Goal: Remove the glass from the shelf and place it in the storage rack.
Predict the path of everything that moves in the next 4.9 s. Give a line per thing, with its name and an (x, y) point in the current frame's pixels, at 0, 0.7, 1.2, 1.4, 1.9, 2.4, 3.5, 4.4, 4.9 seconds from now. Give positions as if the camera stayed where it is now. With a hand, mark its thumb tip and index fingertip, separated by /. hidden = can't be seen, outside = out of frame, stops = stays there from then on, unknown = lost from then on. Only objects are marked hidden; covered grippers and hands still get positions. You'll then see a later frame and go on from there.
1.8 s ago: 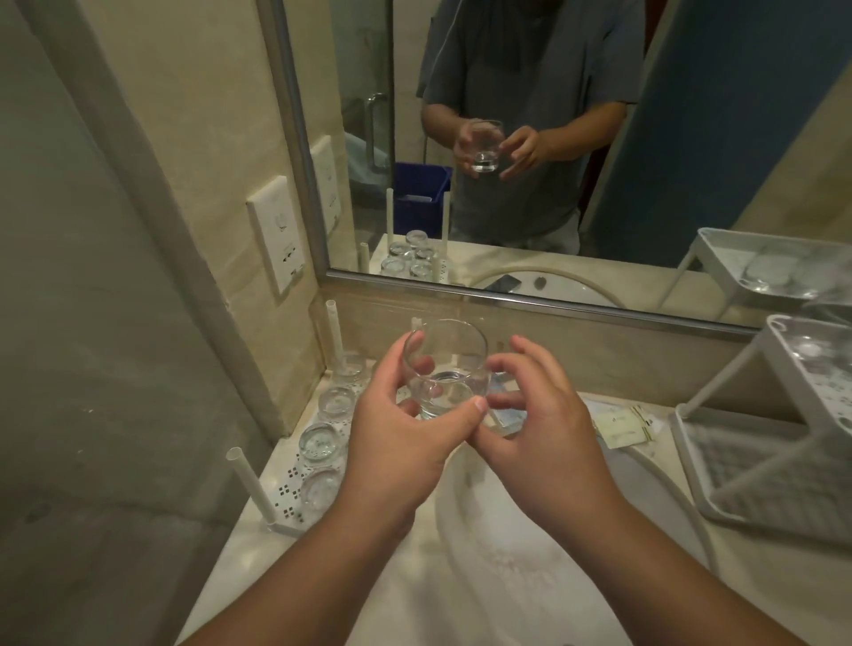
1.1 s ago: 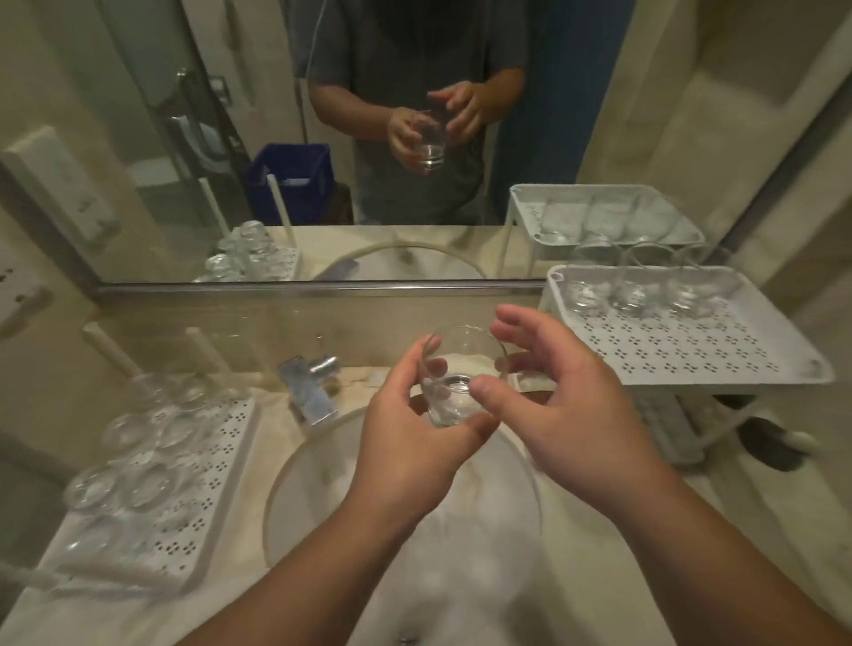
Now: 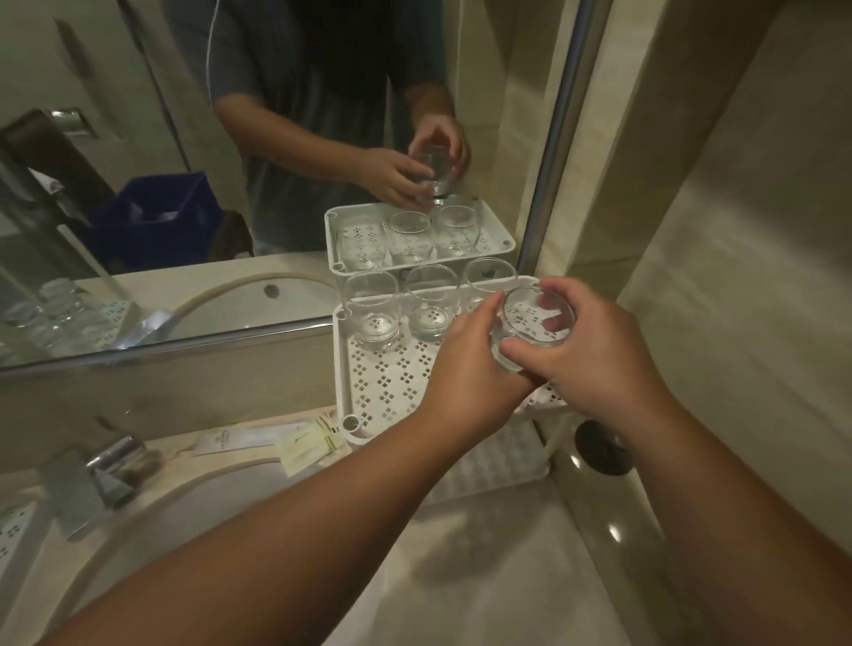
clear drinking glass: (532, 326) (538, 321) (541, 319) (539, 317) (543, 312) (545, 311) (509, 334) stops
left hand: (551, 370)/(505, 289) (527, 341)/(510, 309) (525, 340)/(504, 306) (527, 344)/(513, 329) (539, 347)/(515, 311) (534, 349)/(516, 304) (230, 334)/(214, 291) outside outside
right hand: (497, 344)/(535, 274) (508, 327)/(553, 283) (511, 325)/(563, 291) (512, 322)/(568, 285) (530, 317)/(577, 283) (537, 312)/(579, 278) (270, 354)/(278, 302) outside outside

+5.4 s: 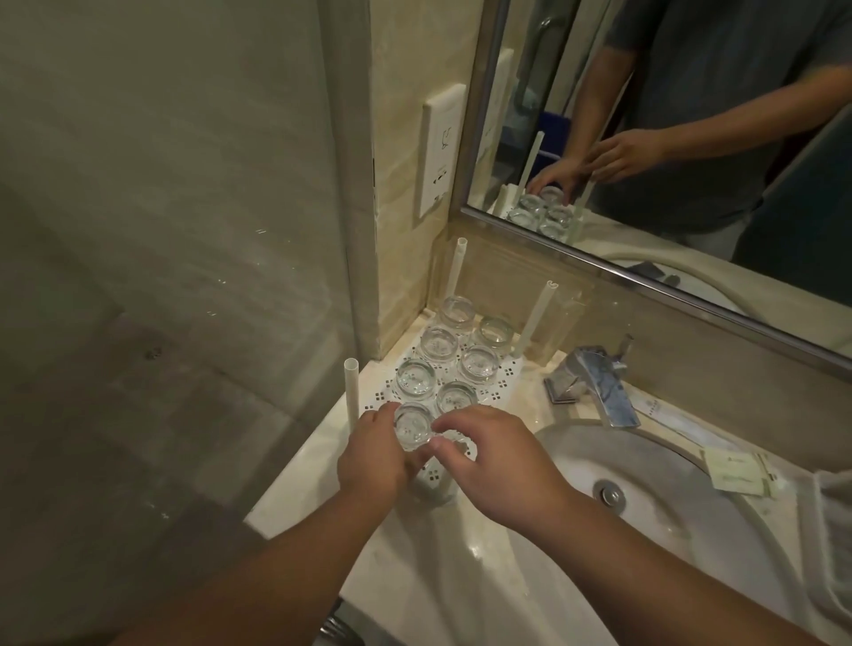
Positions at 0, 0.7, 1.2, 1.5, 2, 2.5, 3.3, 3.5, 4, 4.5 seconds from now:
clear drinking glass: (414, 428) (418, 399) (460, 356) (476, 349) (520, 349) (677, 389) outside outside outside outside
left hand: (431, 441)/(403, 407) (448, 423)/(425, 381) (496, 383)/(468, 325) (506, 382)/(469, 322) (547, 400)/(504, 302) (653, 445)/(629, 338) outside outside outside outside
right hand: (431, 436)/(429, 426) (450, 419)/(443, 438) (492, 363)/(444, 410) (510, 349)/(477, 382) (501, 371)/(548, 309) (603, 402)/(703, 316) outside outside outside outside

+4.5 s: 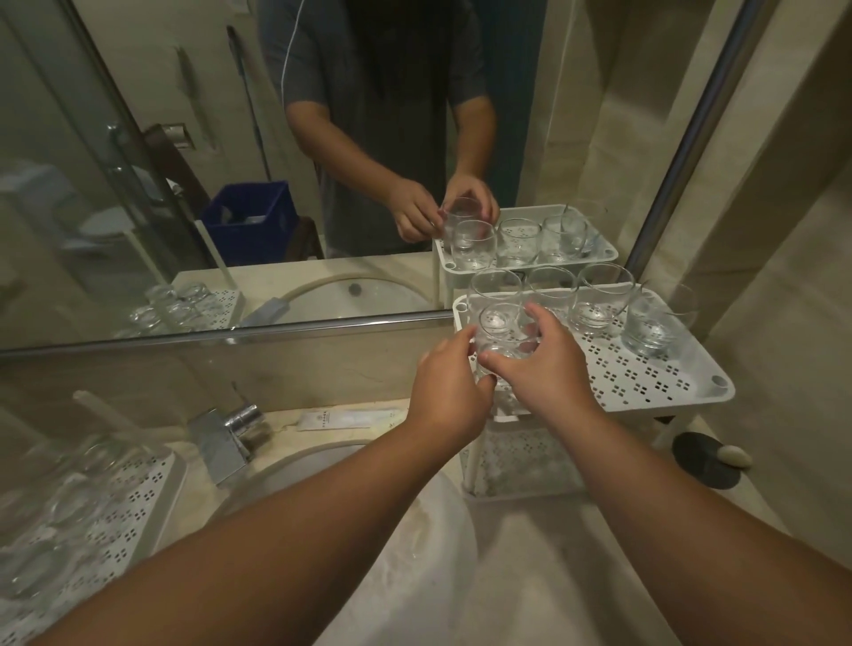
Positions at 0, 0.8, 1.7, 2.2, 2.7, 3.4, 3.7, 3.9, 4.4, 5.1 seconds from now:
clear drinking glass: (39, 567) (39, 567) (39, 567) (39, 567) (39, 567) (32, 580) (35, 582) (23, 569) outside outside
left hand: (490, 370)/(474, 320) (484, 378)/(469, 328) (231, 413)/(214, 360) outside outside outside outside outside outside outside
right hand: (478, 350)/(526, 297) (471, 363)/(516, 305) (214, 403)/(218, 347) outside (0, 579)/(5, 529) (9, 619)/(19, 552) (9, 623)/(17, 559) outside/(3, 551) outside outside

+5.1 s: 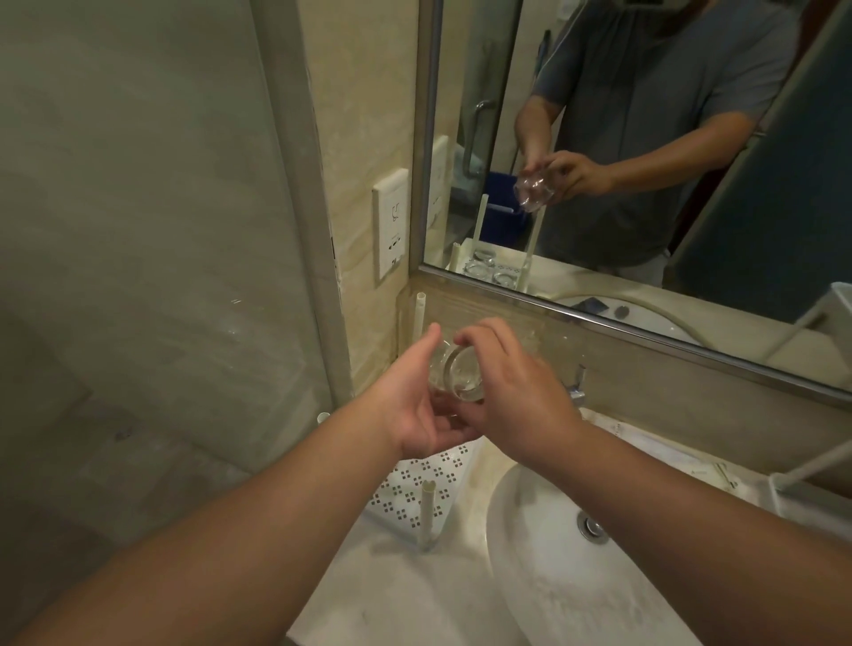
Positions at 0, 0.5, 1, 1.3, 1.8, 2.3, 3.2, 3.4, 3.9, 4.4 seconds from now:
clear drinking glass: (457, 369) (488, 340) (508, 348) (587, 370) outside outside outside outside outside outside
left hand: (449, 319)/(479, 384) (503, 328)/(483, 336) (530, 392)/(496, 322) (628, 419)/(580, 340) outside outside outside outside outside outside
right hand: (441, 401)/(455, 344) (488, 369)/(506, 329) (497, 364)/(529, 309) (568, 389)/(606, 323) (836, 454)/outside outside outside outside outside outside

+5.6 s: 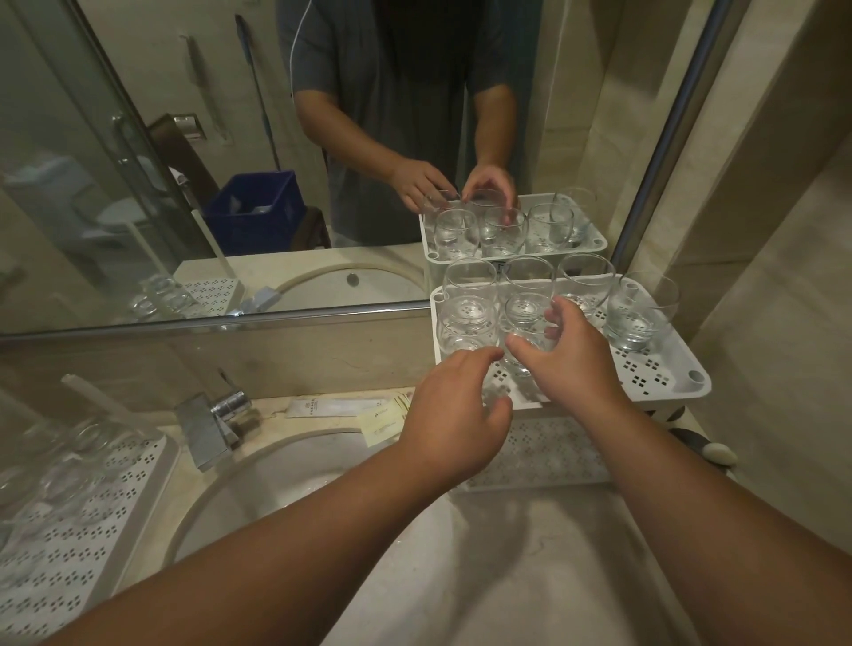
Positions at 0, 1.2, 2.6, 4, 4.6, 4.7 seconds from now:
left hand: (506, 391)/(499, 339) (48, 426)/(59, 401) outside outside outside outside
right hand: (503, 333)/(552, 293) (69, 425)/(79, 361) outside outside outside outside

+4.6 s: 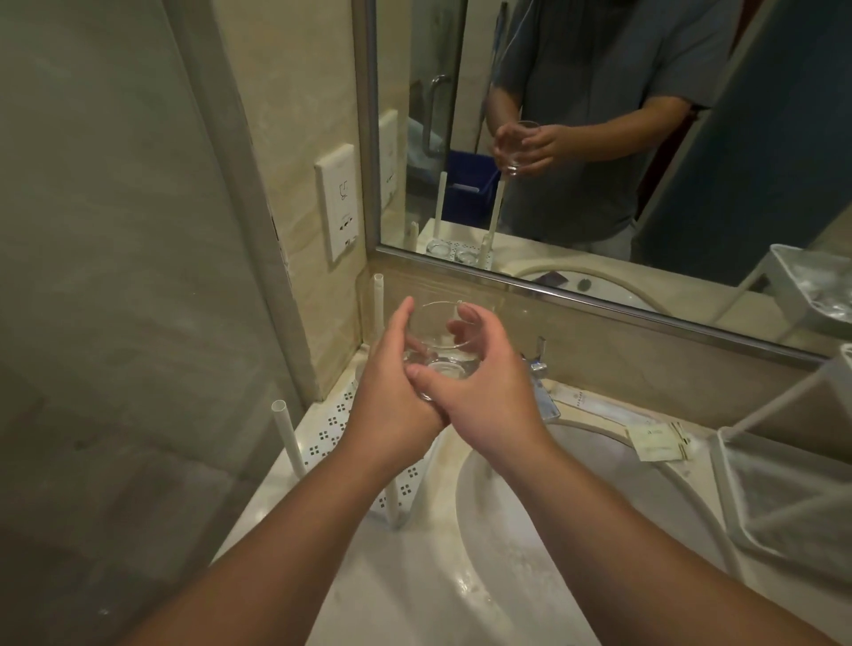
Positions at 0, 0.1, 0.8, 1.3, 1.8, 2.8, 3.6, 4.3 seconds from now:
clear drinking glass: (441, 349) (448, 353) (661, 362) outside outside outside outside outside
left hand: (458, 401)/(415, 295) (464, 406)/(428, 304) (623, 410)/(615, 309) outside outside outside outside outside
right hand: (401, 368)/(452, 306) (407, 373)/(458, 310) (588, 380)/(647, 318) outside outside outside outside outside

